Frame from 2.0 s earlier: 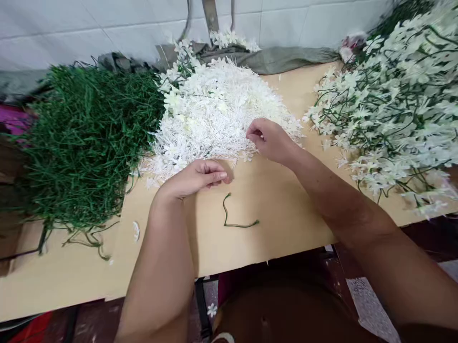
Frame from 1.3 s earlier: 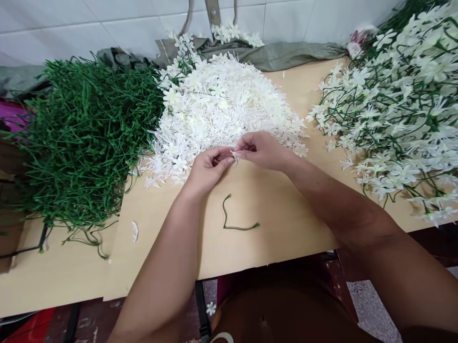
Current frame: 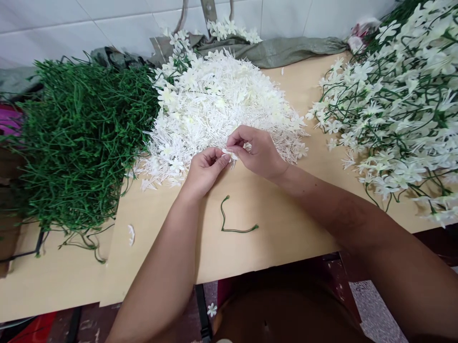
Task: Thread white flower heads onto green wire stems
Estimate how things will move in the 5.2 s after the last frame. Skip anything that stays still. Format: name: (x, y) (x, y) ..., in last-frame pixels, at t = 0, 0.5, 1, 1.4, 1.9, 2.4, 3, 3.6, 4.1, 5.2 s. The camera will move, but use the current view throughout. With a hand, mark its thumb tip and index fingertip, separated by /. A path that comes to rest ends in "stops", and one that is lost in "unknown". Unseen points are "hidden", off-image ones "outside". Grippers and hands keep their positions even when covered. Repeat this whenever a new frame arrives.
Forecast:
white flower head: (230, 153) (231, 156) (232, 158) (230, 155) (229, 153) (228, 150) (225, 156) (225, 148) (221, 148) (221, 151)
left hand: (238, 156)/(224, 162) (237, 154)/(226, 160) (236, 154)/(226, 160) (234, 153)/(226, 158) (233, 153)/(225, 157) (232, 152)/(221, 153) (235, 155)/(226, 158) (231, 152)/(221, 149) (231, 149)/(217, 148) (226, 149)/(214, 150)
right hand: (231, 146)/(232, 151) (229, 147)/(232, 156) (233, 146)/(231, 153) (226, 150)/(232, 152) (220, 154)/(231, 153) (219, 147)/(233, 147) (214, 153)/(230, 152) (220, 151)/(232, 147) (215, 154)/(227, 150) (226, 153)/(228, 156)

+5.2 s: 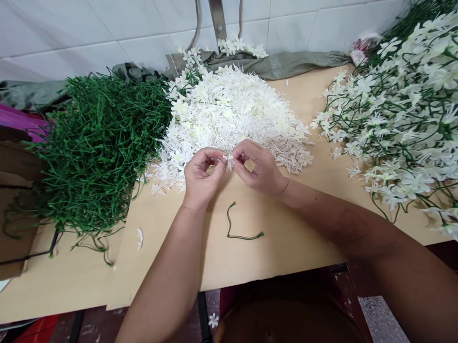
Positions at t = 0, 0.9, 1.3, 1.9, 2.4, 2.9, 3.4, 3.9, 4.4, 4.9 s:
green forked wire stem: (232, 235) (232, 235) (232, 235) (232, 235) (233, 235) (226, 208) (222, 196) stops
white flower head: (229, 159) (228, 159) (229, 158) (229, 157) (239, 153) (238, 156) (235, 163) (232, 166) stops
left hand: (234, 157)/(223, 157) (236, 157)/(223, 157) (237, 157)/(222, 157) (229, 157)/(221, 161) (237, 205)/(227, 203) (238, 186)/(233, 188) (236, 172)/(229, 173) (237, 170)/(228, 173) (231, 173)/(227, 176) (229, 174)/(227, 176)
right hand: (234, 161)/(235, 164) (235, 159)/(236, 166) (236, 158)/(238, 165) (232, 159)/(230, 159) (230, 149)/(239, 153) (229, 161)/(237, 162) (232, 169)/(238, 166) (230, 170)/(237, 168) (235, 170)/(240, 171) (234, 171)/(242, 171)

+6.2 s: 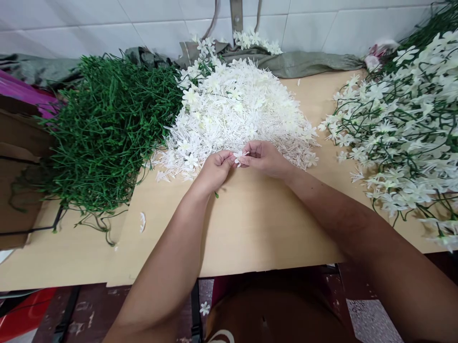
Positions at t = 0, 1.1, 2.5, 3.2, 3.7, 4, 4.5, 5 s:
green forked wire stem: (218, 190) (231, 187) (258, 217) stops
white flower head: (240, 158) (251, 171) (266, 186) stops
white flower head: hidden hidden hidden hidden (235, 149) (249, 171) (241, 156) (236, 151)
left hand: (237, 158)/(233, 167) (250, 159)/(240, 172) (239, 153)/(239, 162) (241, 156)/(238, 163) (233, 144)/(228, 144) (239, 153)/(234, 150) (250, 158)/(246, 156) (239, 147)/(237, 160)
right hand: (232, 165)/(242, 159) (251, 179)/(256, 173) (262, 126)/(255, 129) (229, 136)/(228, 139) (238, 142)/(238, 147) (240, 137)/(241, 139) (244, 157)/(243, 153) (241, 150)/(236, 152)

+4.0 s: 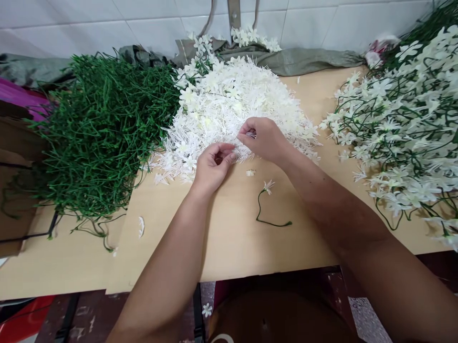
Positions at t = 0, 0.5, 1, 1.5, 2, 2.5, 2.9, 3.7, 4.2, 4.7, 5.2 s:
green forked wire stem: (260, 219) (260, 219) (260, 219) (260, 219) (260, 219) (260, 219) (260, 219) (257, 187) (254, 164) (227, 175) (226, 178)
white flower head: (268, 187) (268, 187) (268, 187) (268, 187) (268, 187) (268, 187) (268, 187) (271, 185) (263, 159) (246, 187) (243, 193)
white flower head: (250, 172) (242, 157) (236, 152) (231, 150) (220, 148) (221, 148) (220, 151) (263, 97) (250, 113) (236, 139) (238, 143)
left hand: (240, 154)/(235, 151) (251, 159)/(246, 157) (240, 148)/(237, 161) (233, 140)/(227, 157) (227, 142)/(217, 148) (231, 147)/(219, 150) (234, 150)/(225, 152) (292, 231)/(283, 218) (253, 160)/(249, 161) (235, 142)/(228, 154) (238, 146)/(230, 155)
right hand: (241, 137)/(242, 139) (245, 158)/(243, 154) (242, 151)/(236, 153) (238, 149)/(233, 151) (230, 149)/(226, 146) (223, 150)/(223, 148) (225, 153)/(217, 148) (260, 103)/(266, 105) (243, 121)/(251, 120) (235, 146)/(238, 145) (237, 146)/(243, 147)

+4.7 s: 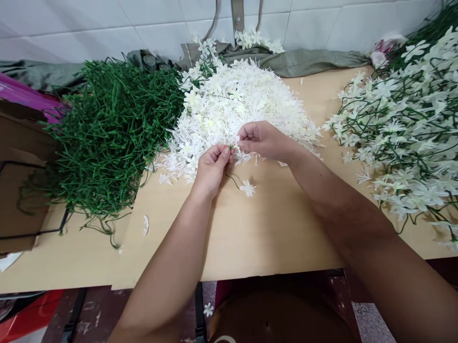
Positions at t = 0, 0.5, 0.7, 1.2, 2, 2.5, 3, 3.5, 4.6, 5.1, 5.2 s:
green forked wire stem: (229, 175) (228, 179) (226, 181) (223, 183) (223, 184) (226, 184) (226, 181) (226, 180) (228, 179) stops
white flower head: (248, 188) (245, 194) (239, 197) (235, 197) (233, 196) (237, 195) (236, 190) (241, 185) (240, 182) (241, 181) (247, 179)
white flower head: (238, 140) (240, 144) (239, 146) (233, 152) (233, 156) (233, 156) (238, 152) (235, 149) (232, 149) stops
left hand: (237, 143)/(230, 155) (240, 147)/(232, 156) (241, 149)/(233, 158) (241, 150)/(230, 159) (241, 155)/(228, 163) (240, 155)/(228, 163) (238, 147)/(235, 159) (237, 142)/(229, 159) (235, 140)/(225, 161) stops
right hand: (237, 147)/(240, 146) (239, 147)/(244, 148) (241, 149)/(245, 149) (233, 152)/(239, 153) (233, 158)/(240, 156) (229, 160)/(239, 157) (227, 146)/(239, 149) (225, 151)/(236, 147) (221, 156)/(236, 151) (217, 156)/(234, 153) (215, 153)/(234, 154)

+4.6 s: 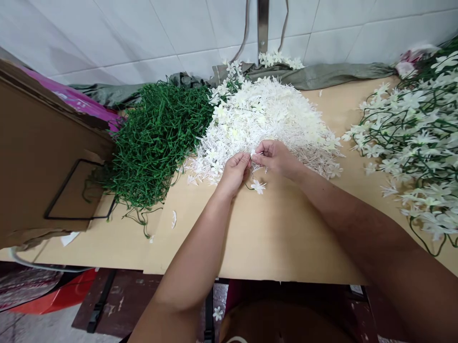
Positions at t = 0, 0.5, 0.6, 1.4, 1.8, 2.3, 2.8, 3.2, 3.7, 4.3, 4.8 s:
green forked wire stem: (248, 183) (248, 182) (250, 181) (249, 182) (248, 183) (250, 181) (249, 182) (252, 163) hidden hidden hidden
white flower head: (254, 155) (252, 155) (253, 154) (252, 159) (254, 156) (255, 153) (254, 158) (268, 146) hidden hidden hidden
left hand: (257, 148)/(246, 166) (255, 146)/(248, 164) (254, 146)/(248, 164) (255, 150)/(247, 168) (255, 146)/(249, 167) (255, 147)/(251, 165) (259, 152)/(248, 168) (249, 144)/(249, 157) (257, 149)/(260, 164) stops
right hand: (244, 162)/(257, 158) (240, 161)/(255, 159) (239, 158)/(255, 160) (246, 162)/(255, 161) (249, 157)/(255, 155) (252, 155)/(257, 154) (248, 162)/(256, 160) (265, 144)/(269, 145) unknown

